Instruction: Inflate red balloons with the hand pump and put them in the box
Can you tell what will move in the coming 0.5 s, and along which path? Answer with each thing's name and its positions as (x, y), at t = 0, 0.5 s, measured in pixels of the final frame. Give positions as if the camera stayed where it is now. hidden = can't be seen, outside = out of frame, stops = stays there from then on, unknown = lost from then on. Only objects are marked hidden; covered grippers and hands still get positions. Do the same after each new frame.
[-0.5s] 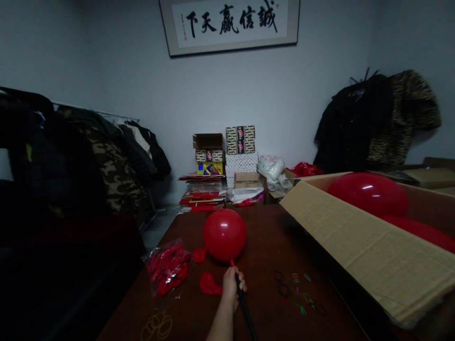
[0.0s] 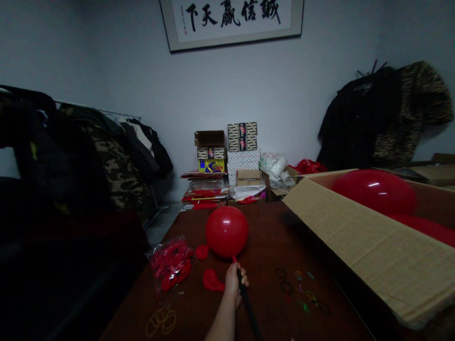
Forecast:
blue and black hand pump: (254, 324) (255, 315)

